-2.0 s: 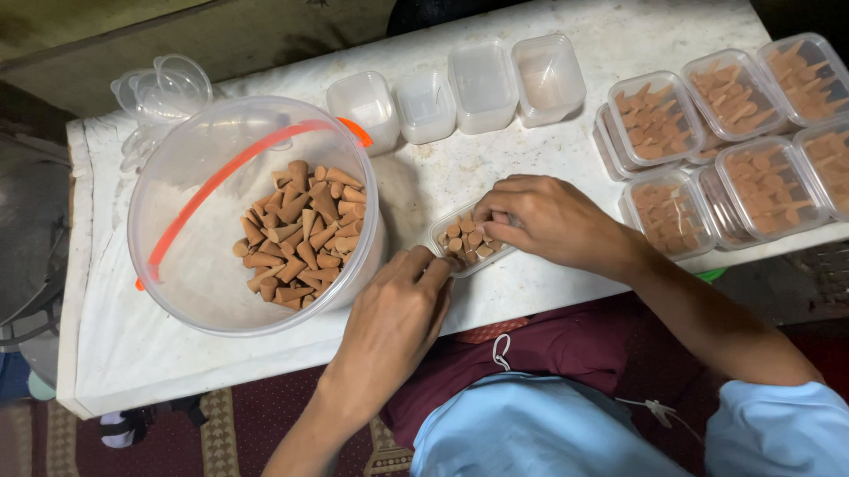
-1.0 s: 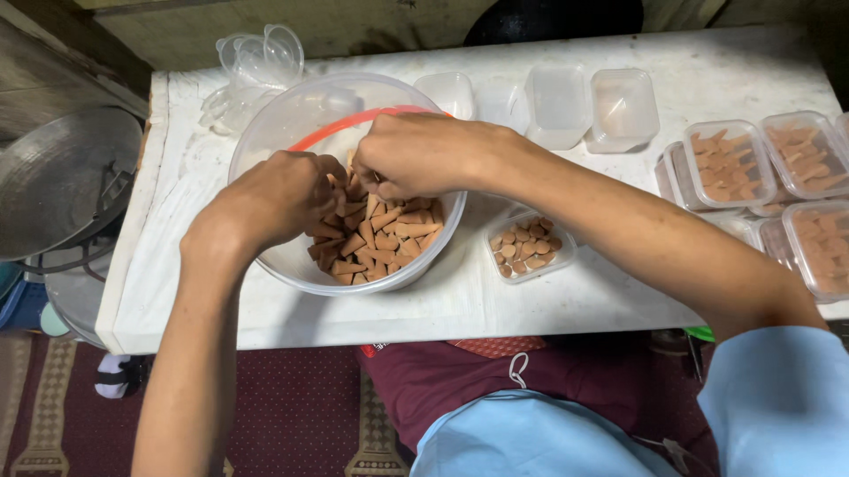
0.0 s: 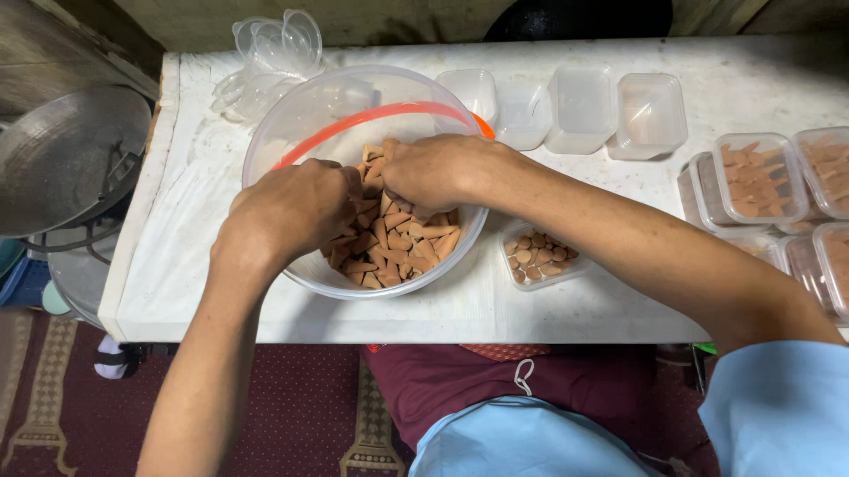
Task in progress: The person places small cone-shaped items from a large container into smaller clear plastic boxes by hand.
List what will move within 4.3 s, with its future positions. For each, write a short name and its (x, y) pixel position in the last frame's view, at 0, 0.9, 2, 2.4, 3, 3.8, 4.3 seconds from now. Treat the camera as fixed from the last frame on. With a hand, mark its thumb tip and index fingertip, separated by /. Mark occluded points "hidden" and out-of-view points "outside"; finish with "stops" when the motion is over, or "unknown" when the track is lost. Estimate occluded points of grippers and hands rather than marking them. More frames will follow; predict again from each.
left hand: (334, 220)/(342, 202) (316, 151)/(330, 151) (348, 254)/(358, 241) (367, 258)/(367, 241) (347, 265)/(378, 248) (328, 195)/(346, 179) (402, 213)/(414, 180)
right hand: (427, 217)/(417, 211) (431, 248)/(426, 220) (416, 175)/(421, 164) (417, 177)/(421, 164) (421, 175)/(424, 164) (419, 172)/(426, 166) (437, 93)/(435, 63)

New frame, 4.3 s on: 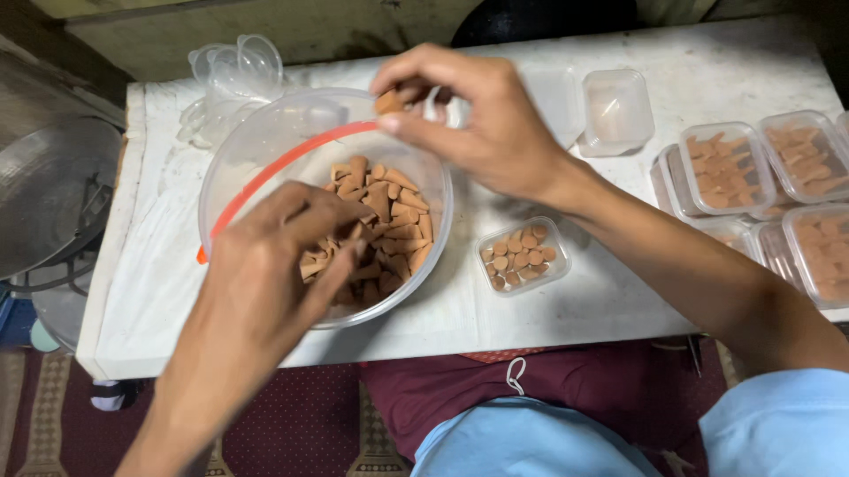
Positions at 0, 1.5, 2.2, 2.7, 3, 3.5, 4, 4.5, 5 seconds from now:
small clear plastic box of cones: (521, 256) (533, 253) (526, 254) (531, 251) (527, 250) (524, 256) (519, 258) (505, 263) (507, 265)
handful of brown cones: (393, 101) (548, 256) (536, 260) (541, 252) hidden hidden hidden hidden hidden
handful of brown cones: (348, 238) (521, 255) (516, 261) (524, 261) hidden hidden hidden hidden hidden
left hand: (355, 245)/(365, 209) (524, 280)/(520, 263) (509, 267)/(507, 266) (524, 275)/(522, 269) (520, 277)/(520, 267) (521, 270)/(519, 265) (505, 280)/(504, 271) (493, 272)/(489, 263) (503, 281)/(499, 274)
right hand: (380, 122)/(374, 92) (556, 265)/(549, 255) (546, 264)/(541, 260) (554, 257)/(557, 263) (544, 261)/(551, 268) (545, 261)/(546, 264) (536, 265)/(542, 266) (513, 278)/(515, 276) (519, 274)/(515, 268)

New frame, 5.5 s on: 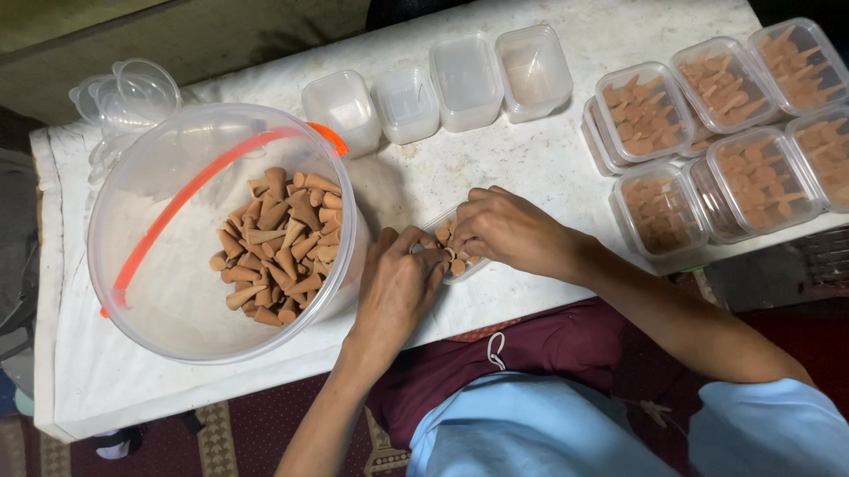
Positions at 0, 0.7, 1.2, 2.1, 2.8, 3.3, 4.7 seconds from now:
small clear plastic box of cones: (456, 249) (466, 239) (467, 243) (478, 238) stops
left hand: (444, 268)/(447, 266) (435, 262)/(450, 243) (453, 247)/(448, 245) (464, 248)/(460, 249) (476, 255)/(468, 241) (474, 244)/(475, 240) (465, 248)/(466, 230)
right hand: (460, 251)/(467, 255) (475, 240)/(461, 243) (464, 235)/(465, 243) (492, 221)/(489, 217) (479, 230)/(479, 224) (495, 227)/(486, 223) (494, 218)/(497, 215)

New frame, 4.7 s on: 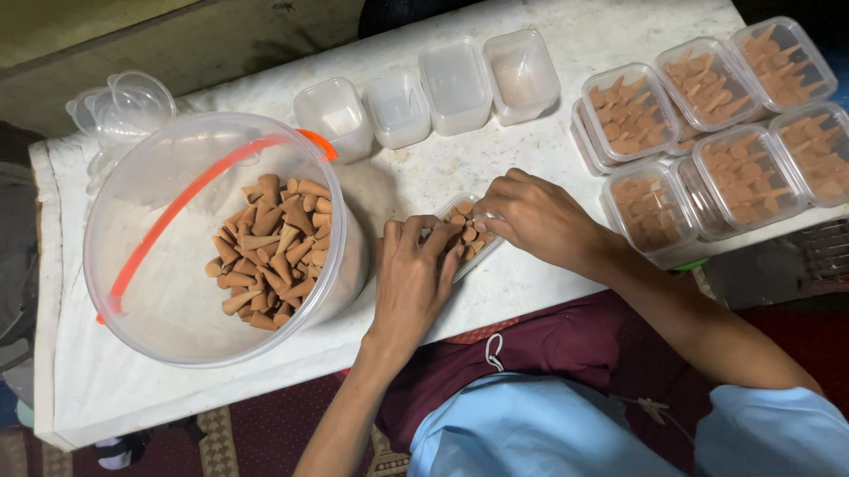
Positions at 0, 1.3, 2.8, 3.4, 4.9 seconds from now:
small clear plastic box of cones: (467, 236) (450, 243) stops
left hand: (457, 251)/(457, 233) (206, 248)/(212, 231) (159, 226)/(183, 215) (159, 227)/(177, 217) (284, 329)/(301, 317)
right hand: (484, 220)/(488, 217) (311, 225)/(301, 221) (314, 300)/(301, 295) (297, 270)/(304, 273) (275, 190)/(294, 198)

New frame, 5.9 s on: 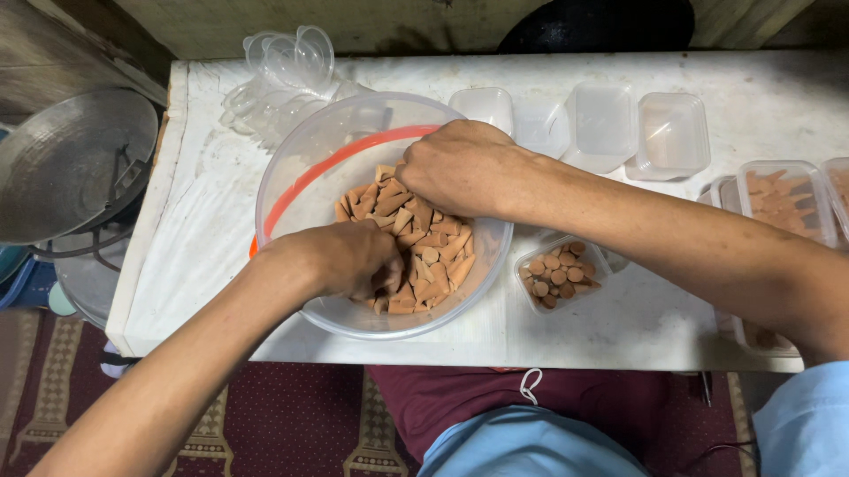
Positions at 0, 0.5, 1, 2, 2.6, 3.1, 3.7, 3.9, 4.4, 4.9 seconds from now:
left hand: (380, 296)/(383, 287) (354, 222)/(372, 196) (361, 281)/(371, 281) (315, 199)/(340, 162) (319, 229)/(342, 218) (325, 221)/(325, 226) (339, 230)/(336, 229) (330, 230)/(332, 222) (317, 254)/(352, 195) (324, 239)/(352, 218)

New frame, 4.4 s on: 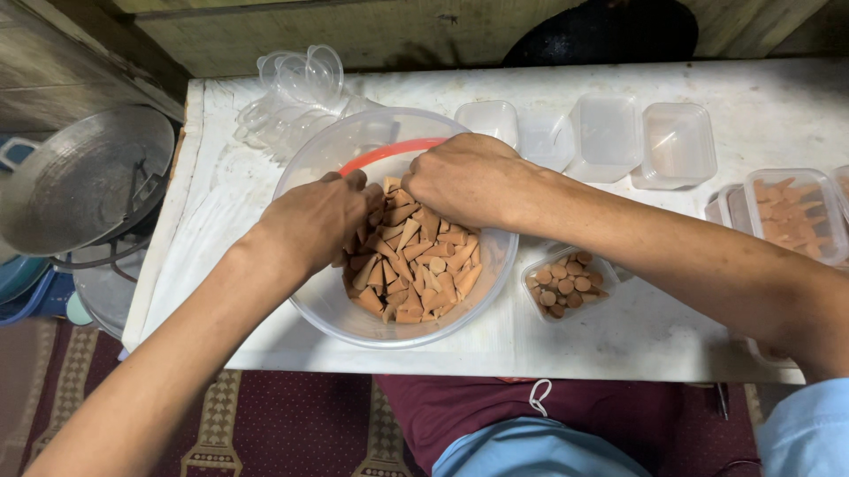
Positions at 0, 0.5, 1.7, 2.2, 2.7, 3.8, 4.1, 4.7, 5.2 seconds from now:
left hand: (326, 264)/(361, 207) (333, 249)/(361, 229) (353, 218)/(362, 213) (364, 234)/(373, 237) (391, 251)/(377, 241) (373, 236)/(376, 210) (323, 212)/(342, 188) (346, 203)/(339, 198) (350, 209)/(339, 213)
right hand: (435, 196)/(449, 200) (436, 196)/(448, 199) (436, 197)/(444, 199) (450, 192)/(453, 205) (470, 245)/(477, 256) (438, 216)/(447, 220) (424, 194)/(431, 206) (445, 211)/(432, 207) (430, 197)/(441, 211)

